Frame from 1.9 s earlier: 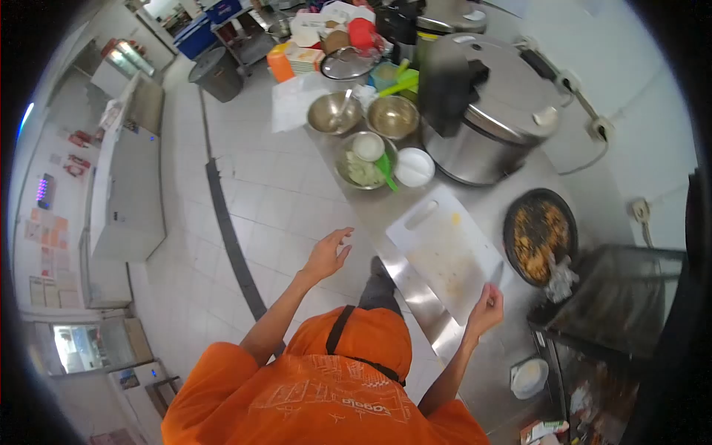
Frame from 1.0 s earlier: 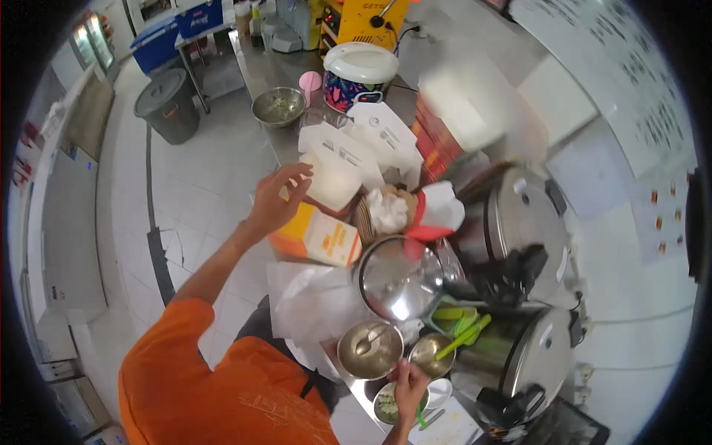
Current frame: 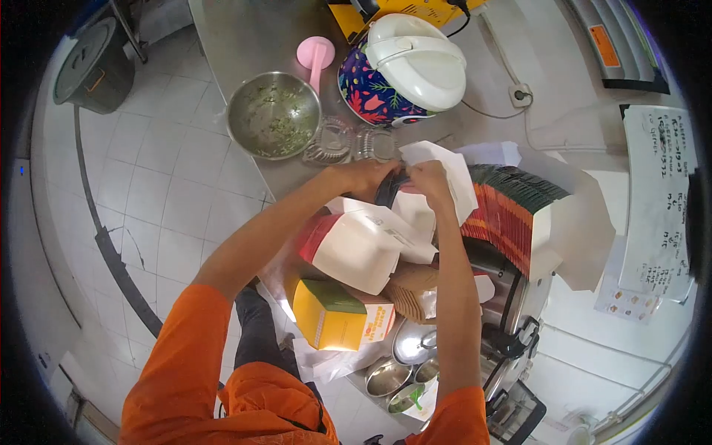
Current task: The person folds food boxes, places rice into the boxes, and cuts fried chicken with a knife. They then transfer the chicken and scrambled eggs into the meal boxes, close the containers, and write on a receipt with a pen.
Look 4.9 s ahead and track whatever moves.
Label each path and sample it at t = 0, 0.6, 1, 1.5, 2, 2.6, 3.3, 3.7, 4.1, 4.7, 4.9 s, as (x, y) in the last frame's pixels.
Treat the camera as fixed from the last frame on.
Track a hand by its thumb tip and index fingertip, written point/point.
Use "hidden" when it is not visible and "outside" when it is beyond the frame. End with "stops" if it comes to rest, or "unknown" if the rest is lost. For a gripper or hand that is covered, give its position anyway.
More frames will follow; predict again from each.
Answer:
blue and orange meal box: (421, 200) (473, 214) (436, 417) outside outside outside (451, 429) (457, 426) stops
blue and orange meal box: (395, 195) (467, 217) outside outside outside outside outside outside outside outside outside
left hand: (377, 212)/(399, 173) (435, 262)/(468, 161) outside outside outside outside outside outside outside outside outside
right hand: (408, 169)/(406, 178) (512, 233)/(505, 221) outside/(482, 434) outside outside outside (451, 424)/(449, 424) outside outside outside outside

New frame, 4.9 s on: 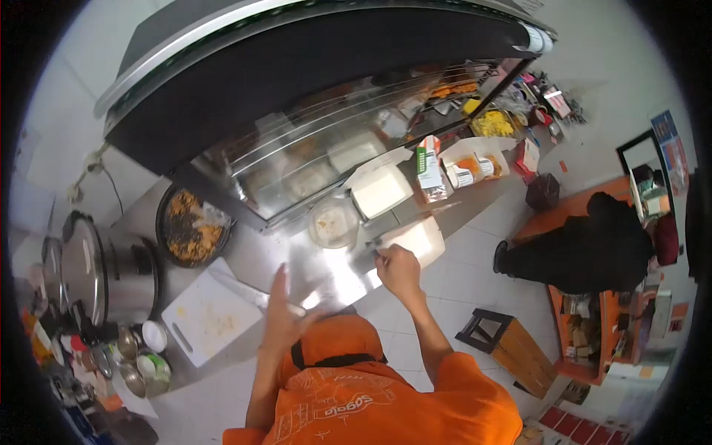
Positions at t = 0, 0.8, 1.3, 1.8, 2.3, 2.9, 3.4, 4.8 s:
blue and orange meal box: (412, 245) (395, 224) stops
paper-wrapped rice portion: hidden hidden hidden hidden hidden hidden (45, 297) (71, 374)
steel rice warmer lid: (55, 275) (55, 275) (57, 279) (57, 281) (44, 287) (32, 244) (31, 238) (54, 289)
left hand: (320, 309)/(290, 273) (55, 332)/(50, 338) (54, 322)/(51, 320) (53, 320)/(49, 310) unknown
right hand: (379, 258)/(379, 256) (316, 308)/(322, 300) (216, 330)/(216, 320) (142, 350)/(141, 344) (89, 379)/(85, 373) (69, 305)/(66, 292) (34, 281)/(39, 291) (74, 385)/(69, 365)

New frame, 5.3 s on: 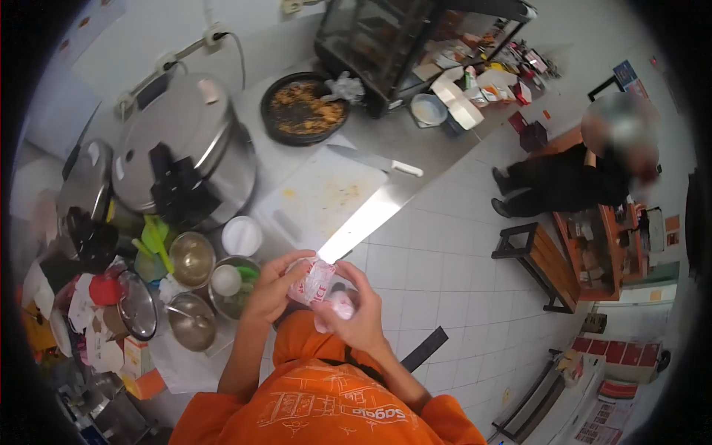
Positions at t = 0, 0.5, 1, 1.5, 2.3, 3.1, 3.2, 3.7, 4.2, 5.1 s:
paper-wrapped rice portion: (340, 306) (464, 214) (482, 117) (459, 118) stops
paper-wrapped rice portion: (311, 280) (392, 213) (437, 143) (454, 121) (437, 99) stops
left hand: (302, 263)/(312, 254) (390, 199)/(392, 201) (438, 132)/(434, 137) (457, 114)/(446, 117) (466, 103)/(463, 98) (458, 128)/(458, 135) (454, 129)/(453, 136) (453, 115)/(452, 125) (466, 122)/(447, 123) (363, 89)/(361, 84)
right hand: (324, 304)/(339, 266) (478, 207)/(462, 200) (475, 119)/(483, 112) (468, 113)/(467, 107) (443, 104)/(433, 96) (456, 125)/(453, 111) (455, 124)/(456, 110) (459, 122)/(457, 121) (451, 87)/(450, 88) (439, 113)/(432, 114)

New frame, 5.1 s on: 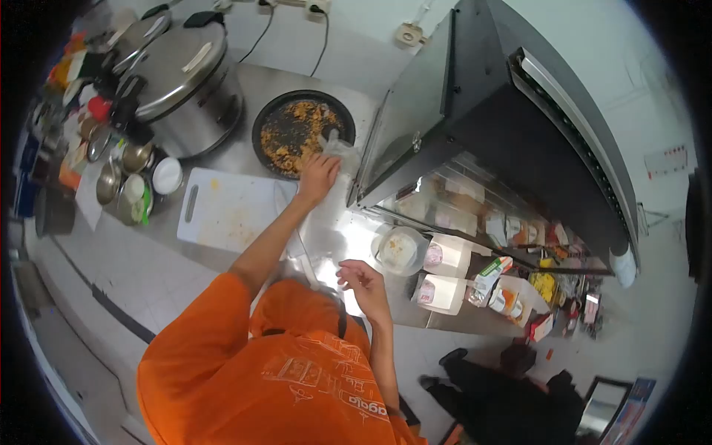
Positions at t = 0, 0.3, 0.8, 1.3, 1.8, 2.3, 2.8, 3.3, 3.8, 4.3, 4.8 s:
blue and orange meal box: (442, 294) (442, 294) (442, 294) (442, 294) (442, 294) (442, 294) (445, 294) (413, 302) (389, 295) (226, 264) (73, 189)
paper-wrapped rice portion: (427, 291) (427, 291) (427, 291) (427, 291) (427, 291) (427, 291) (428, 290) (398, 311) (319, 283) (158, 237) (87, 271)
left hand: (335, 168)/(337, 162) (316, 222)/(321, 217) (317, 254)/(320, 251) (353, 285)/(355, 286) (372, 306)/(376, 301) (409, 299)/(407, 292) (432, 311)/(438, 300) (403, 324)/(413, 308) (319, 270)/(335, 269) (136, 226)/(152, 220) (75, 266)/(82, 259)
right hand: (345, 270)/(341, 263) (327, 233)/(326, 219) (353, 221)/(328, 205) (400, 229)/(372, 191) (403, 240)/(406, 228) (461, 310)/(465, 307) (451, 312)/(457, 311) (430, 321)/(428, 319) (414, 307)/(412, 309) (256, 253)/(265, 257) (90, 170)/(98, 175)

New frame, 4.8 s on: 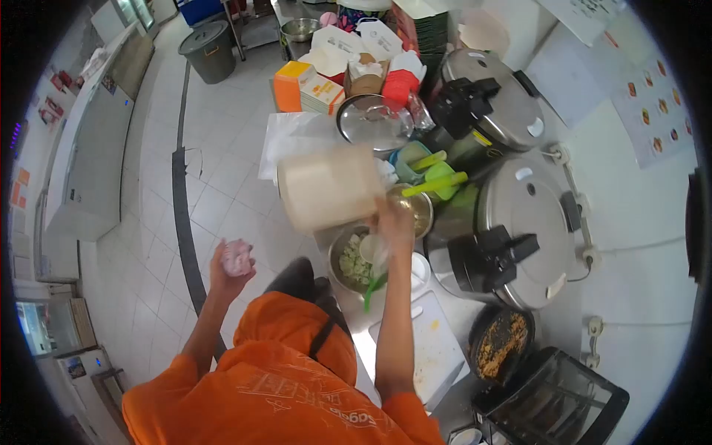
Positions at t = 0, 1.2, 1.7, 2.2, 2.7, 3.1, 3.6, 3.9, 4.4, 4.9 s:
blue and orange meal box: (330, 189) (382, 6) (382, 6) hidden hidden hidden hidden hidden hidden hidden
paper-wrapped rice portion: (236, 258) (400, 112) (461, 131) (489, 107) hidden hidden hidden hidden hidden hidden
steel rice warmer lid: (495, 98) (495, 98) (517, 76) (539, 91) (513, 111) (513, 111) hidden hidden hidden hidden
left hand: (225, 243)/(243, 244) (424, 51)/(451, 36) (525, 51)/(535, 27) (541, 58)/(552, 50) (467, 121)/(464, 103) outside outside outside outside/(394, 444) outside
right hand: (375, 200)/(372, 211) (418, 92)/(419, 97) (474, 109)/(472, 116) (481, 86)/(489, 95) (300, 430)/(308, 432) outside outside outside outside outside

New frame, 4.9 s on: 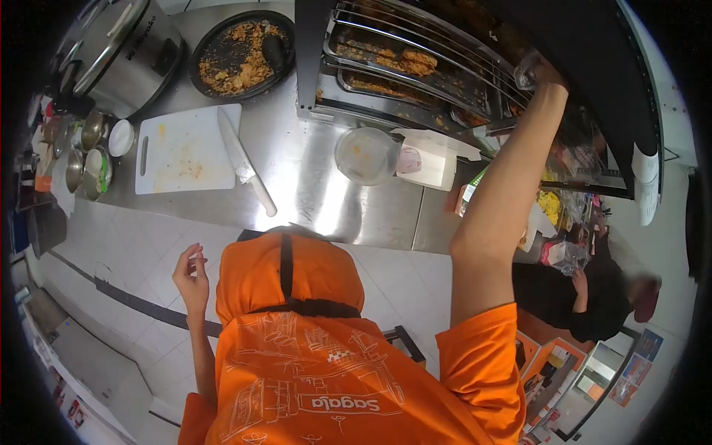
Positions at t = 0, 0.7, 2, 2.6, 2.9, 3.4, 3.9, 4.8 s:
white-handled kitchen knife: (244, 165) (244, 165) (194, 166) (209, 177) (206, 168) (211, 164) (216, 162) (229, 157)
piece of fried chicken: hidden (223, 143) (216, 157) stops
left hand: (199, 254)/(198, 245) (152, 203)/(152, 194) (154, 109)/(159, 104) (200, 117)/(194, 129) (190, 101)/(185, 120) (193, 92)/(193, 112) (202, 93)/(201, 114) (230, 103)/(228, 112)
right hand: (553, 35)/(551, 35) (193, 151)/(198, 134) (168, 177)/(183, 172) (196, 199)/(204, 195) (183, 174)/(195, 182) (187, 178)/(196, 174) (197, 179)/(203, 173) (209, 168)/(219, 164)

